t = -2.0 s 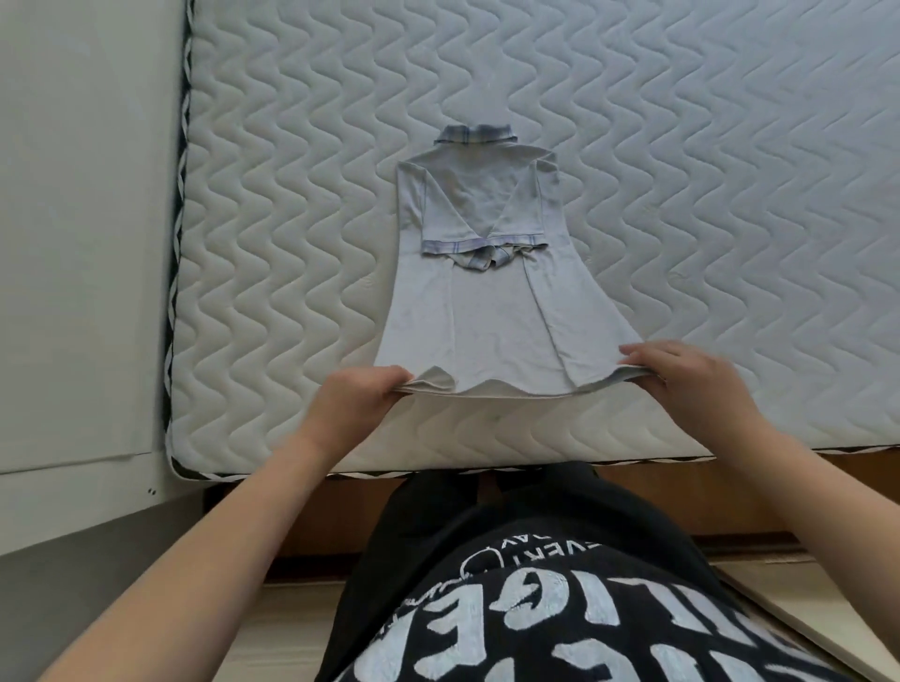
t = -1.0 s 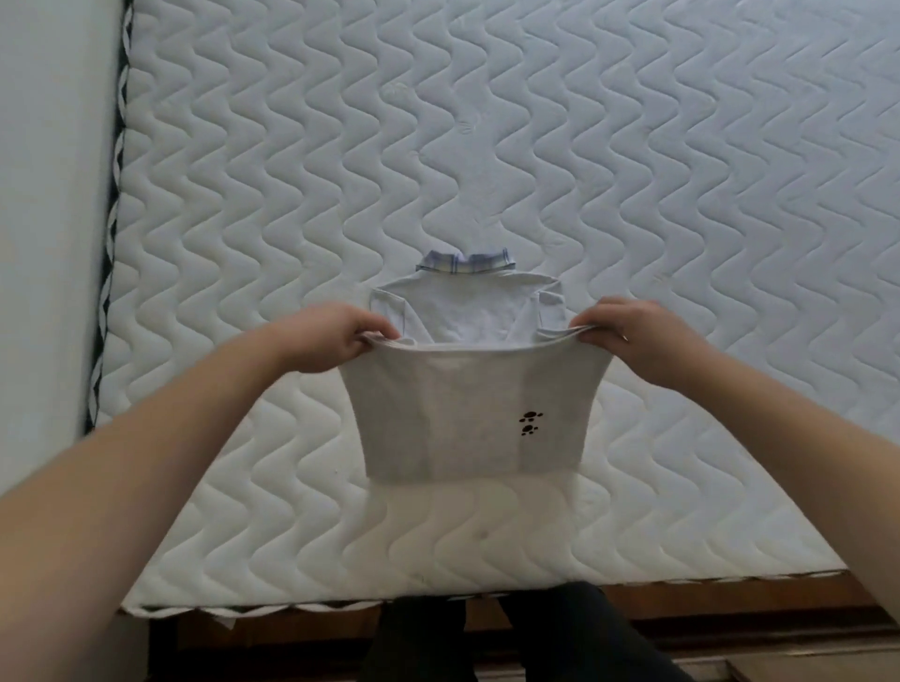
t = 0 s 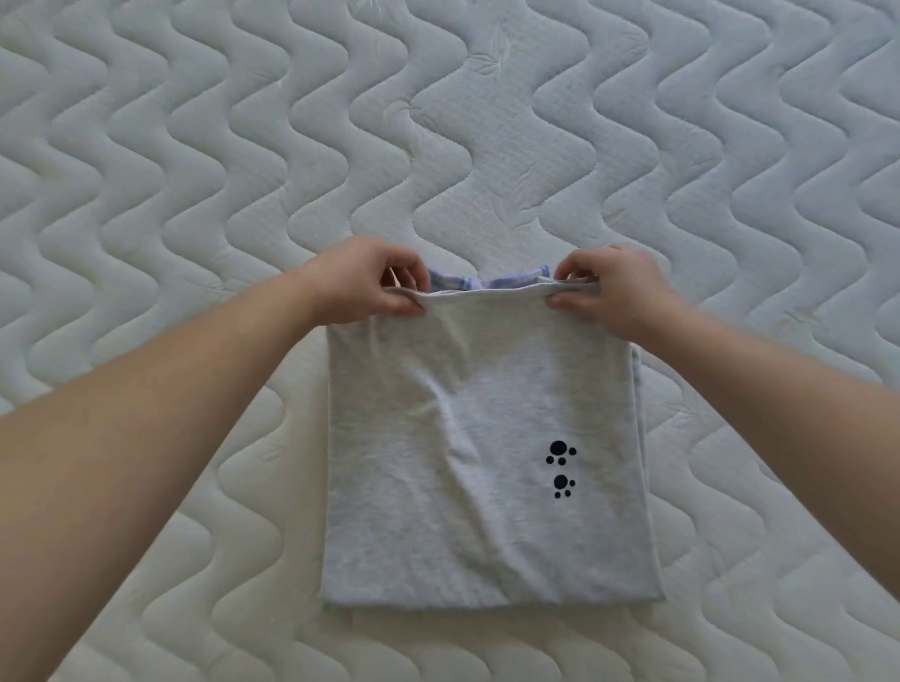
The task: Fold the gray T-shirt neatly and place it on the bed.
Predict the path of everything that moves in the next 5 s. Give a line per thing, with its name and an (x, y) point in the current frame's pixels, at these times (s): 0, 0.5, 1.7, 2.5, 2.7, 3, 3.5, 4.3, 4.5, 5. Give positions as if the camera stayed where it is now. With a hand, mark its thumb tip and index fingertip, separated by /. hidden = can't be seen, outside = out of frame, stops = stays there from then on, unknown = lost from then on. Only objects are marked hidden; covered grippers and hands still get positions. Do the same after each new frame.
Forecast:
gray T-shirt with plaid collar: (487, 444) (489, 442) (574, 133) (487, 381) (488, 384) (487, 377) stops
left hand: (420, 312)/(423, 300) (433, 314)/(405, 299) (234, 98)/(273, 32) (436, 558)/(428, 511) (445, 507)/(429, 456) (436, 466)/(444, 436) (457, 467)/(464, 443) (493, 399)/(485, 343) (479, 353)/(479, 379) (487, 334)/(470, 342)
right hand: (547, 300)/(556, 283) (541, 312)/(558, 286) outside/(882, 72) (581, 552)/(569, 486) (533, 531)/(533, 465) (515, 487)/(517, 470) (646, 446)/(613, 467) (611, 470)/(594, 481) (562, 506)/(538, 462) (546, 525)/(526, 486)

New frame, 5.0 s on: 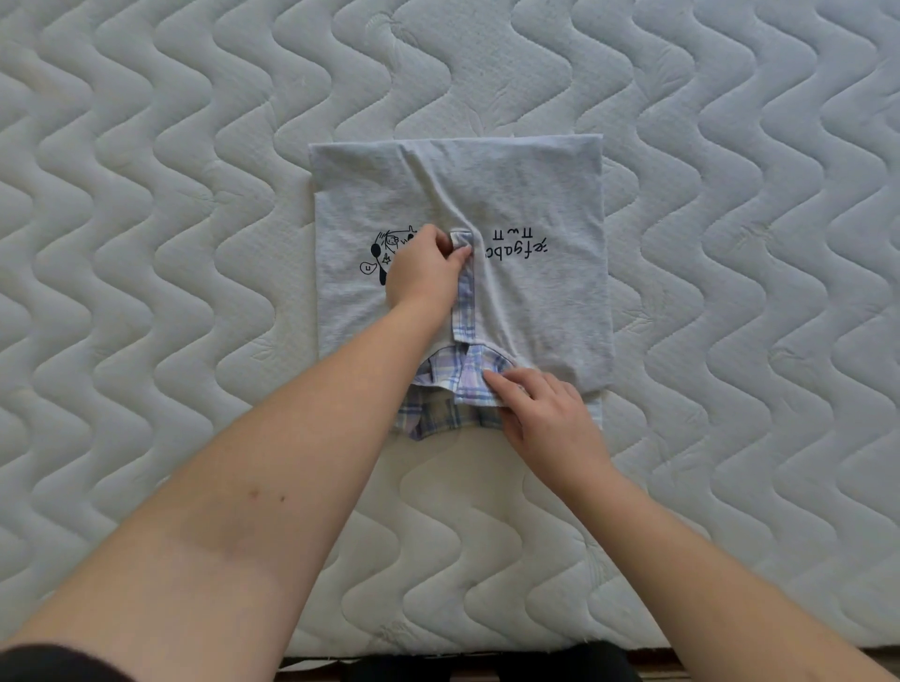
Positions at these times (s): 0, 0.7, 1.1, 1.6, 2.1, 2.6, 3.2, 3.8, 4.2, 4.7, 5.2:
left hand: (464, 244)/(447, 252) (449, 373)/(442, 348) (426, 328)/(417, 342) (456, 324)/(448, 335) (433, 376)/(414, 383) (410, 371)/(384, 350) (392, 410)/(366, 368) (511, 365)/(505, 385) (498, 369)/(510, 389) (427, 379)/(413, 398) (394, 416)/(383, 415)
right hand: (512, 412)/(494, 378) (484, 366)/(479, 366) (480, 338)/(493, 336) (536, 373)/(545, 360) (447, 328)/(462, 337) (466, 316)/(481, 309) (544, 409)/(566, 358) (547, 421)/(549, 414) (567, 392)/(543, 420) (545, 389)/(553, 402) (532, 398)/(538, 413)

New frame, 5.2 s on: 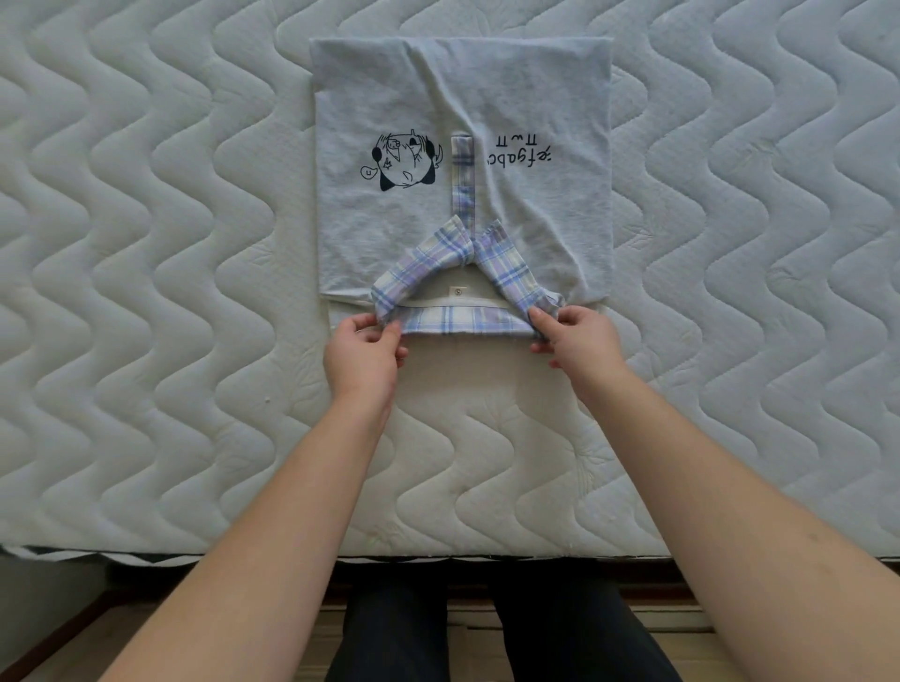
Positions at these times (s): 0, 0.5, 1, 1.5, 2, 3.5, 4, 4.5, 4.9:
gray T-shirt with plaid collar: (463, 183) (463, 185) (462, 185) (477, 203) (553, 285) (642, 330) (625, 327) (672, 340) outside
left hand: (392, 324)/(381, 321) (354, 286)/(327, 286) (347, 287)/(335, 290) (374, 320)/(368, 326) (526, 449)/(517, 445) (747, 324)/(796, 258) (742, 303)/(733, 269) (752, 287)/(727, 262) outside/(889, 236)
right hand: (529, 308)/(535, 324) (601, 284)/(623, 295) (581, 273)/(581, 297) (608, 288)/(617, 305) (720, 308)/(725, 305) (692, 489)/(637, 492) (600, 460)/(588, 457) (676, 442)/(647, 434) outside

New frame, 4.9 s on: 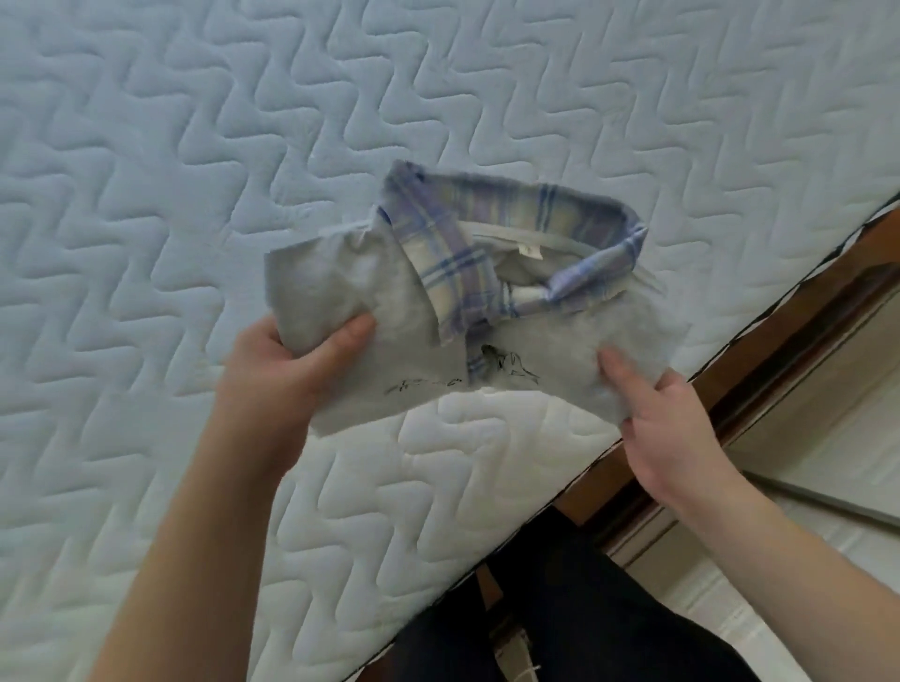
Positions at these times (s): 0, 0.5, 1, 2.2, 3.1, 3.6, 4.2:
gray T-shirt with plaid collar: (474, 326) (390, 602) hidden outside outside outside outside
left hand: (366, 325)/(361, 313) outside/(61, 559) unknown
right hand: (607, 349)/(587, 339) (795, 492)/(684, 401) unknown

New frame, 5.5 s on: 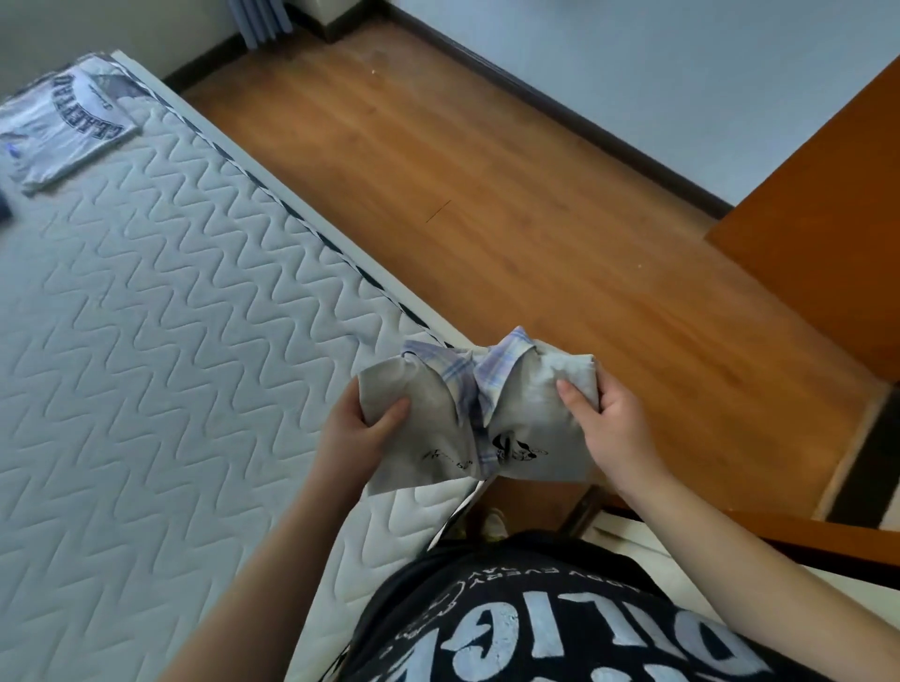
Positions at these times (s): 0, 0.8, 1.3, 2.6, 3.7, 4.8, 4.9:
gray T-shirt with plaid collar: (480, 419) (553, 287) (670, 142) (440, 14) outside outside outside
left hand: (407, 402)/(399, 377) (492, 262)/(485, 254) (625, 118)/(606, 116) (385, 1)/(371, 3) outside outside outside
right hand: (559, 377)/(556, 363) (625, 249)/(619, 244) (728, 113)/(708, 129) outside outside outside outside

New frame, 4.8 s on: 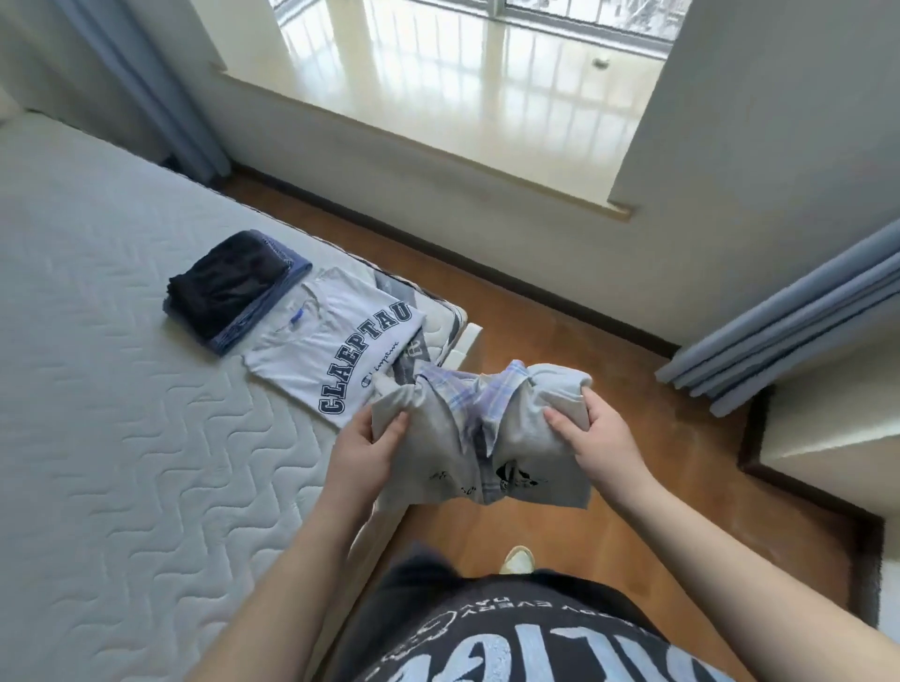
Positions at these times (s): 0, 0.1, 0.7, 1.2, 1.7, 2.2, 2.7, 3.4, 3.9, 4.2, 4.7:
gray T-shirt with plaid collar: (482, 437) (458, 418) (370, 352) (359, 319) (355, 322) (336, 327) (350, 346) (343, 342) (333, 336) stops
left hand: (406, 415)/(407, 404) (384, 407)/(382, 397) (305, 374)/(301, 362) (313, 358)/(308, 350) (315, 360)/(307, 359) (275, 359)/(272, 349) (264, 354)/(280, 385) (262, 354)/(265, 358) (239, 350)/(247, 353) (258, 358)/(251, 374) (321, 393)/(311, 397)
right hand: (544, 410)/(546, 394) (514, 386)/(512, 370) (414, 304)/(410, 306) (389, 275)/(383, 276) (384, 275)/(380, 277) (363, 271)/(339, 269) (330, 273)/(356, 291) (331, 272)/(330, 277) (318, 262)/(322, 270) (331, 271)/(343, 265) (374, 300)/(389, 296)

